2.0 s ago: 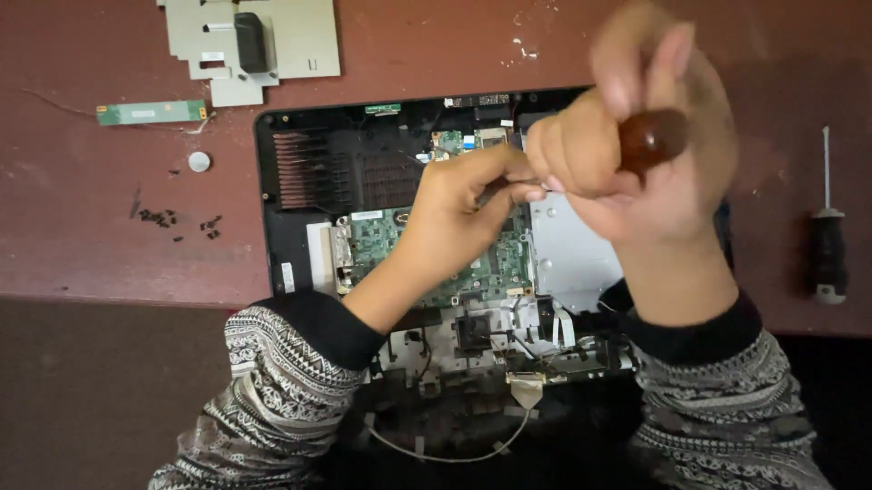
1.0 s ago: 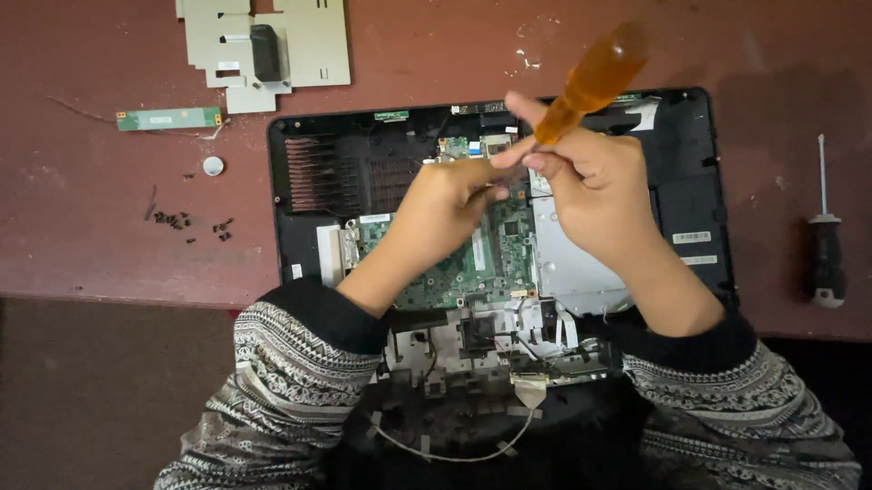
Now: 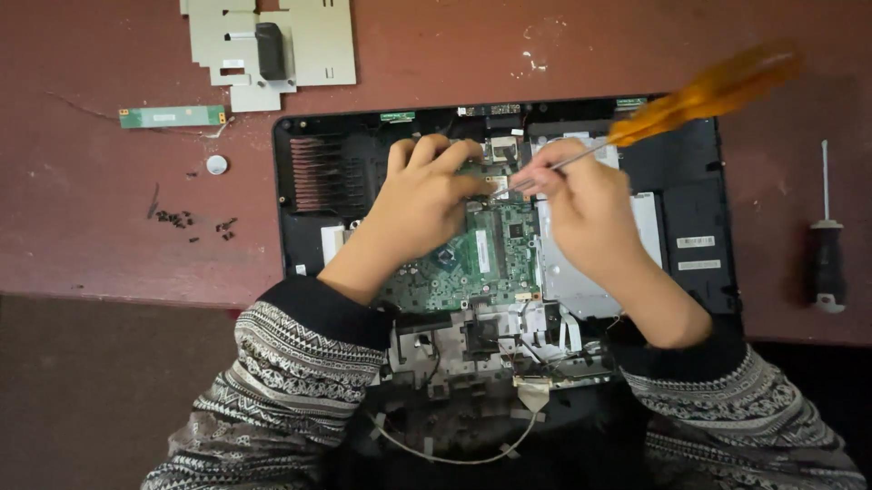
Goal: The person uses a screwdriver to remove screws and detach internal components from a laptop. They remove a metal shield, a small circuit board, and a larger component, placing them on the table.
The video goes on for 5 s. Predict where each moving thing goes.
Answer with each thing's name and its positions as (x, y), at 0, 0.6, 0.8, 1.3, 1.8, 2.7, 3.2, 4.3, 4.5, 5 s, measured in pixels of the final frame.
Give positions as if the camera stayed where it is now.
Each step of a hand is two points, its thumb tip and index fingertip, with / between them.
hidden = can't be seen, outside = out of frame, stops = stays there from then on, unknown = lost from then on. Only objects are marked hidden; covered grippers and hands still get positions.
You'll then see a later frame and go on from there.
orange-handled screwdriver: (629, 131) (668, 142) (653, 150) (602, 173) (625, 177) (675, 145) (691, 126) (647, 170) (647, 169) (683, 127)
small white wireless card: (496, 186) (496, 186) (496, 186) (496, 186) (496, 186) (500, 185) hidden (255, 151) stops
tiny black screw: hidden (463, 201) (410, 196) (288, 186) (179, 177) stops
left hand: (460, 192)/(481, 195) (459, 215)/(456, 203) (307, 191)/(306, 189) (162, 198)/(161, 190) (65, 229)/(104, 221) (485, 213)/(484, 166) (476, 208)/(488, 171) (241, 229)/(135, 176) (222, 278)/(179, 240) (333, 363)/(319, 326)
right hand: (536, 168)/(534, 172) (553, 161)/(551, 168) (561, 164)/(568, 156) (577, 160)/(592, 162) (597, 170)/(616, 163) (583, 157)/(576, 167) (610, 147)/(599, 152) (639, 185)/(662, 149) (667, 173)/(655, 164) (599, 155)/(604, 159)

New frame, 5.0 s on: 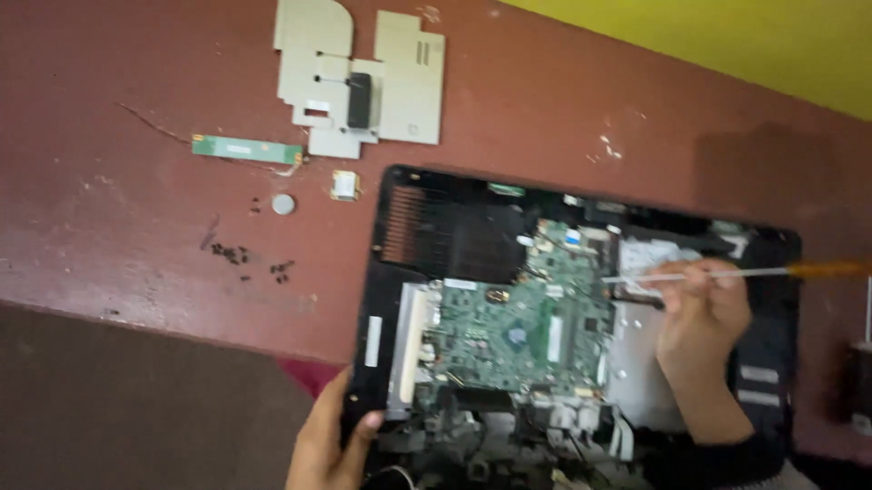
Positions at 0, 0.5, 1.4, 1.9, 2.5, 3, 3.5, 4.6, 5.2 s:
orange-handled screwdriver: (788, 271) (749, 399) (716, 296) (716, 305) (759, 290) (736, 278) (691, 315) outside outside
green RAM module: (556, 338) (556, 338) (556, 338) (555, 322) (538, 323) (402, 267) (277, 168) (268, 179) (268, 179)
opened black laptop: (575, 357) (575, 357) (575, 357) (575, 357) (575, 357) (575, 357) (575, 357) (555, 353) (531, 344)
left hand: (375, 415)/(360, 365) (403, 390)/(373, 332) (524, 362)/(540, 274) (537, 356)/(547, 286) (521, 371)/(529, 283) (413, 320)/(371, 231) (333, 208)/(217, 93) outside (574, 412)/(585, 390)
right hand: (691, 270)/(691, 273) (621, 356)/(609, 362) (625, 323)/(609, 334) (629, 334)/(609, 340) (668, 304)/(647, 312) (653, 311)/(644, 314) (671, 324)/(664, 318) (842, 472)/(822, 454) (831, 311)/(778, 296)

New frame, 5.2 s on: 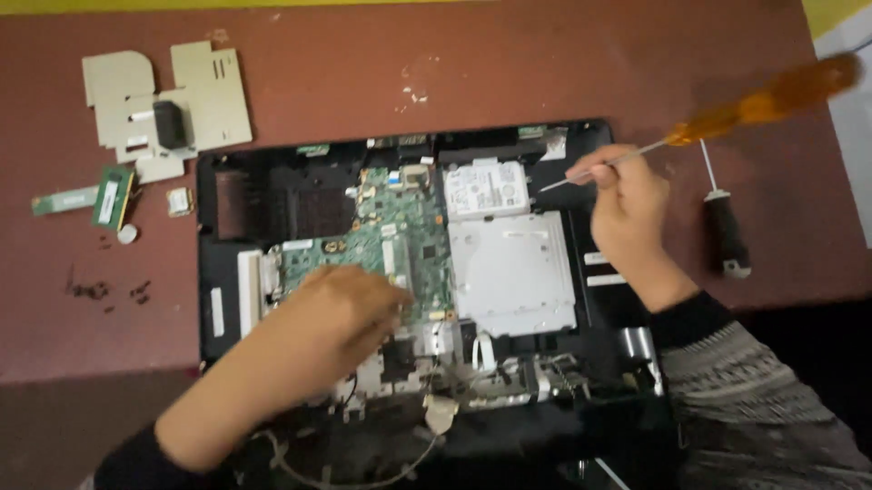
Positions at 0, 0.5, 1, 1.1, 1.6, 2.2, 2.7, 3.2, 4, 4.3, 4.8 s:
orange-handled screwdriver: (681, 135) (644, 129) (662, 133) (657, 130) (664, 119) (658, 87) (632, 61) (651, 49) (615, 86) (624, 87) (639, 79)
left hand: (395, 322)/(411, 302) (492, 109)/(511, 102) (523, 91)/(544, 82) (535, 84)/(557, 76) (636, 67)/outside (640, 74)/outside (638, 89)/(611, 40) (651, 74)/(661, 55) (664, 83)/(604, 76) (655, 94)/(607, 79) (644, 85)/(617, 70)
right hand: (606, 162)/(584, 171) (587, 141)/(568, 149) (596, 140)/(576, 154) (593, 143)/(576, 154) (602, 176)/(601, 190) (587, 156)/(590, 173) (608, 108)/(602, 100) (719, 19)/(658, 9) (574, 165)/(591, 189) (571, 172)/(583, 191) (566, 162)/(566, 189)

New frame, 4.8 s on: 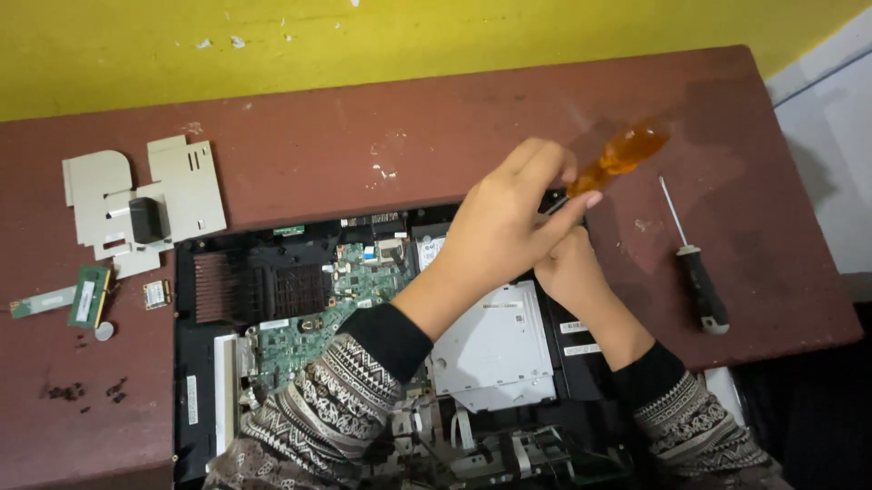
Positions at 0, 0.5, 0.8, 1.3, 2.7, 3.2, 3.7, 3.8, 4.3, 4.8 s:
orange-handled screwdriver: (593, 177) (592, 178) (579, 181) (573, 200) (565, 186) (556, 203) (558, 188) (553, 189) (577, 195) (582, 196)
left hand: (590, 199)/(563, 185) (581, 197)/(594, 159) (577, 202)/(576, 171) (555, 232)/(537, 173) (559, 223)/(545, 203) (554, 229)/(532, 216) (547, 220)/(545, 212) (540, 217)/(537, 212) (564, 226)/(555, 207) (549, 218)/(532, 223)
right hand: (535, 242)/(537, 268) (532, 236)/(537, 264) (533, 239)/(538, 262) (526, 230)/(519, 246) (541, 237)/(520, 244) (515, 249)/(517, 250) (531, 241)/(538, 254) (522, 245)/(531, 260) (544, 235)/(557, 264) (540, 241)/(556, 258)

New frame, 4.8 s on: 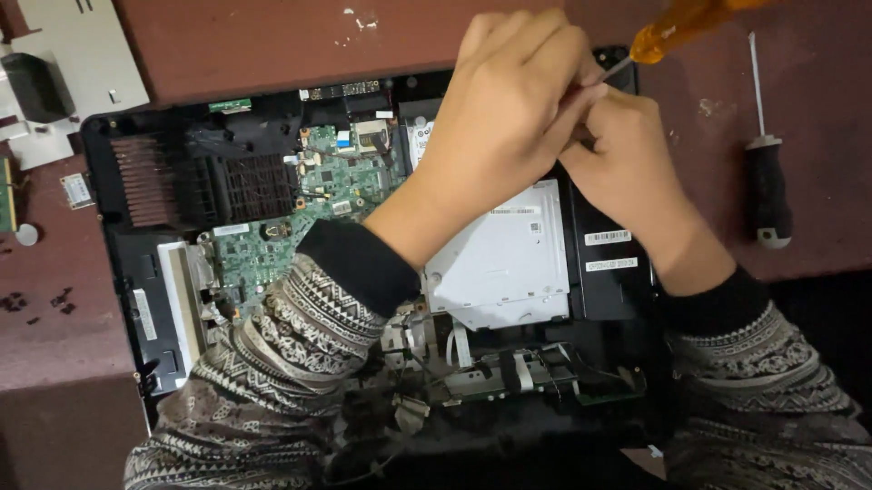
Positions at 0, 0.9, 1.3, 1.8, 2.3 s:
orange-handled screwdriver: (647, 48) (634, 34) (649, 40) (757, 18) (810, 58)
left hand: (596, 81)/(570, 87) (578, 55)/(598, 37) (647, 76)/(633, 59) (535, 64)/(524, 61) (512, 116)/(518, 122)
right hand: (568, 122)/(587, 146) (543, 125)/(560, 132) (560, 112)/(567, 136) (598, 86)/(598, 75) (632, 81)/(651, 82)

